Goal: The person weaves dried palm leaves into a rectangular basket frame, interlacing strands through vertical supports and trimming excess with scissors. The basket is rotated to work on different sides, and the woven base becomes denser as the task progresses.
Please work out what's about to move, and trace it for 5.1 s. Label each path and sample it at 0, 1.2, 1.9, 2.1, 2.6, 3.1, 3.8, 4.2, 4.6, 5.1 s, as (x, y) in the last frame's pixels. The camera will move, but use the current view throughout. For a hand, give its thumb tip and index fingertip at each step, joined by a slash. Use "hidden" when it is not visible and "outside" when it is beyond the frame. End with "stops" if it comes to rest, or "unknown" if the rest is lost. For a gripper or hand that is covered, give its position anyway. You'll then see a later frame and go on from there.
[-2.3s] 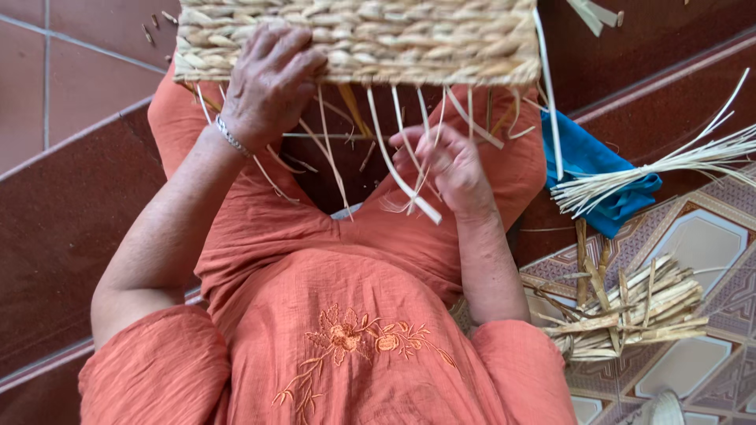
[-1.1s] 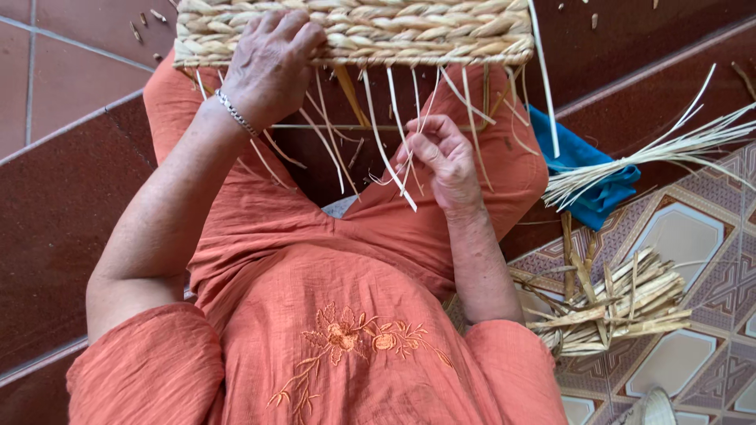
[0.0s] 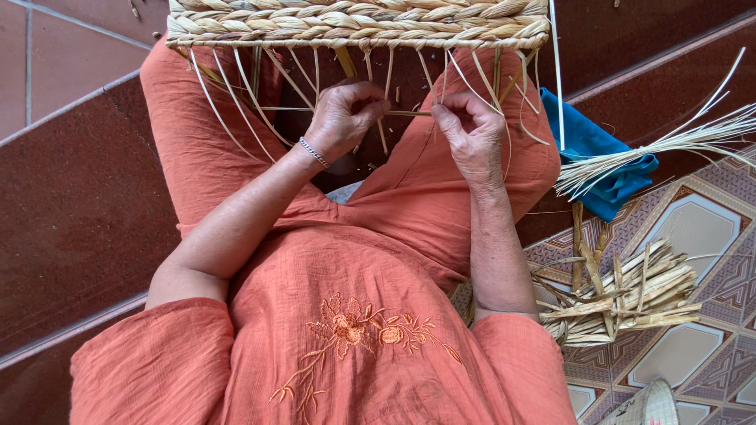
rectangular woven basket with yellow frame: (358, 21) (359, 27) (357, 19) (355, 14) (353, 15) (351, 6) (359, 14) (359, 26) stops
left hand: (388, 107)/(383, 102) (419, 116)/(411, 109) (416, 106)/(409, 114) (408, 121)/(402, 117) (406, 51)/(407, 17) (406, 49)/(402, 27) (413, 49)/(405, 29) (407, 64)/(398, 33) (405, 71)/(400, 36) (400, 71)/(398, 30)
right hand: (436, 109)/(440, 107) (430, 120)/(431, 117) (439, 110)/(450, 111) (417, 117)/(420, 110) (416, 92)/(426, 122) (416, 109)/(427, 140) (419, 122)/(422, 143) (413, 105)/(417, 101) (464, 132)/(461, 119) (443, 88)/(445, 86)

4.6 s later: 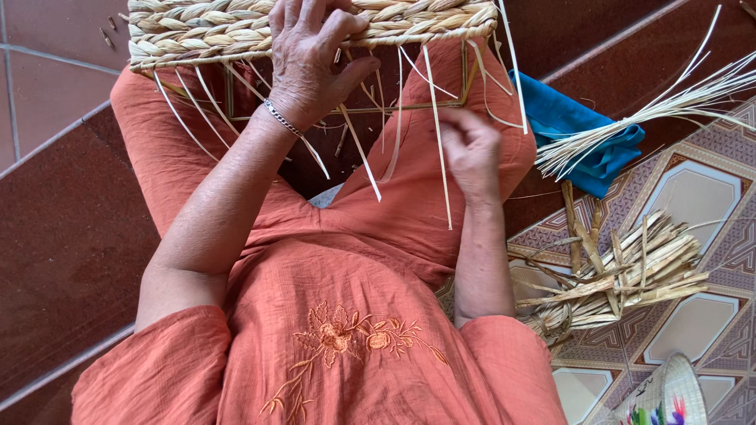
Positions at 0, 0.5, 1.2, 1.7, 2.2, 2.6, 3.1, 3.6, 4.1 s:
rectangular woven basket with yellow frame: (314, 24) (314, 22) (315, 29) (315, 27) (306, 26) outside outside outside (310, 19)
left hand: (369, 67)/(356, 32) (364, 67)/(354, 26) (365, 63)/(352, 27) (362, 61)/(351, 26) (370, 43)/outside (377, 40)/outside (381, 44)/(385, 0) (383, 47)/outside (395, 61)/(379, 9)
right hand: (437, 123)/(433, 110) (404, 80)/(408, 77) (398, 77)/(402, 78) (402, 79)/(403, 87) (394, 77)/(404, 104) (395, 84)/(400, 114) (399, 105)/(403, 131) (395, 102)/(398, 110) (441, 130)/(440, 118)

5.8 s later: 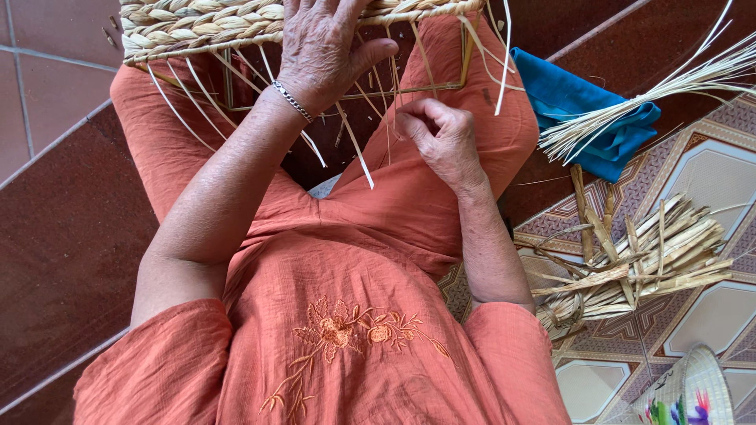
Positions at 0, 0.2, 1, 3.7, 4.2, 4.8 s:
rectangular woven basket with yellow frame: (300, 17) hidden hidden hidden (331, 11) (334, 3)
right hand: (404, 114)/(402, 108) (407, 111)/(406, 110) (382, 117)/(379, 111) (340, 114)/(342, 82) (356, 76)/(350, 67) (355, 60)/(353, 52)

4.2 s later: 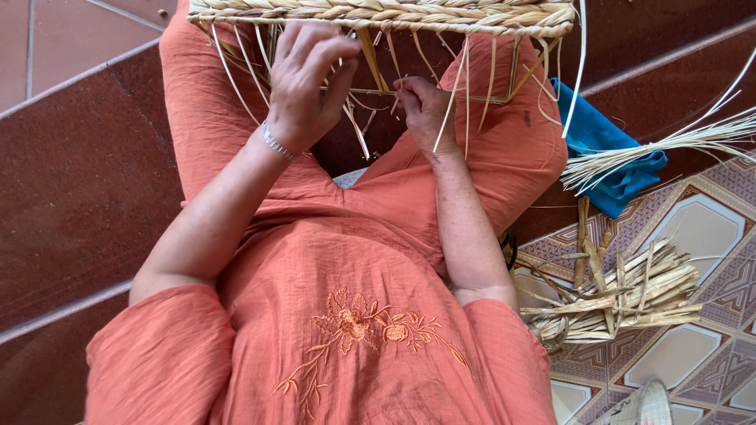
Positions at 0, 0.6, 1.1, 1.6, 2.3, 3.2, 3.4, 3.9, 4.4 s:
rectangular woven basket with yellow frame: (382, 12) (388, 5) (385, 6) (381, 6) (379, 4) outside outside outside outside
left hand: (354, 65)/(349, 43) (385, 102)/(387, 86) (340, 64)/(346, 65) (341, 65)/(338, 60) (354, 92)/(358, 84) (475, 34)/outside (487, 31)/outside (499, 5)/outside unknown
right hand: (392, 78)/(388, 69) (395, 63)/(395, 55) (393, 65)/(393, 57) (384, 94)/(395, 69) (536, 132)/(541, 116) (474, 42)/(478, 43) (484, 71)/(503, 54) outside outside

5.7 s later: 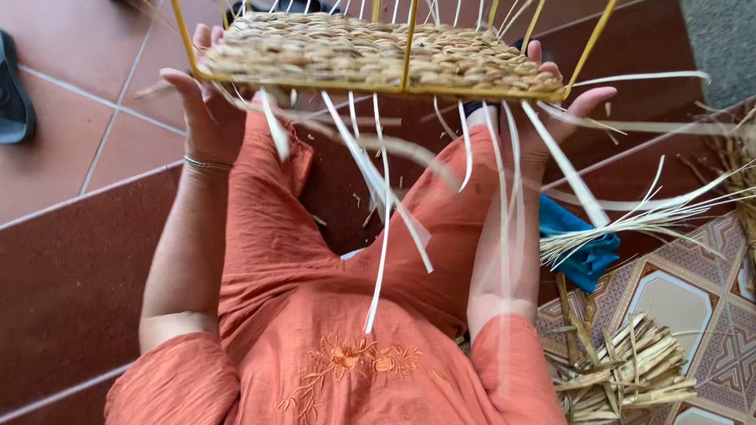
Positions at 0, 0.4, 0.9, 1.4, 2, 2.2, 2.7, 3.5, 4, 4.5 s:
rectangular woven basket with yellow frame: (384, 57) (377, 151) (380, 152) (379, 140) (385, 134) (385, 131) (385, 127) (389, 133) (380, 126) (394, 126)
left hand: (190, 58)/(230, 24) (246, 152)/(266, 139) (247, 137)/(268, 159) (236, 134)/(230, 123) (291, 147)/(288, 140) (269, 143)/(271, 139) (248, 119)/(263, 123) (262, 149)/(268, 150) (354, 167)/(332, 110) (354, 98)/(354, 95)
right hand: (614, 84)/(550, 73) (497, 139)/(472, 131) (511, 114)/(482, 135) (496, 161)/(523, 150) (402, 178)/(402, 171) (401, 175)/(402, 170) (415, 148)/(426, 131) (415, 143)/(421, 126) (379, 129)/(384, 100) (363, 107)/(357, 96)

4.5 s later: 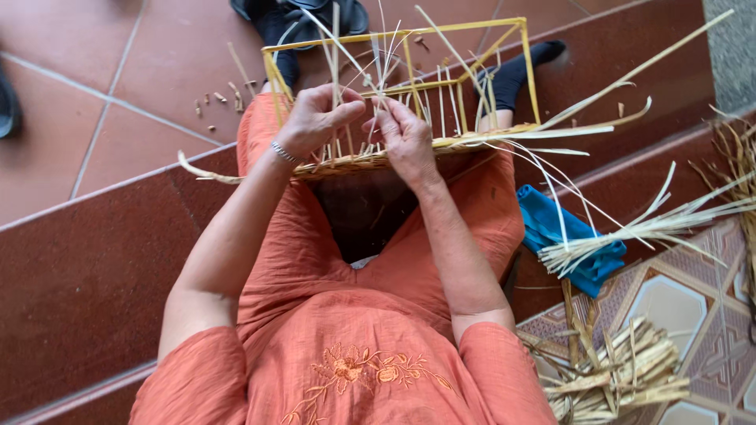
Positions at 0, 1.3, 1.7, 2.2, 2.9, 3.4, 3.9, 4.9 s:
left hand: (367, 103)/(366, 98) (344, 147)/(341, 141) (342, 174)/(339, 169) (342, 180)/(336, 169) (365, 154)/(363, 150) (323, 85)/(331, 84) unknown
right hand: (376, 111)/(369, 99) (373, 168)/(378, 162) (374, 167)/(379, 169) (376, 165)/(386, 173) (384, 167)/(400, 163) (401, 171)/(414, 135) (389, 156)/(400, 137) (368, 170)/(370, 155)

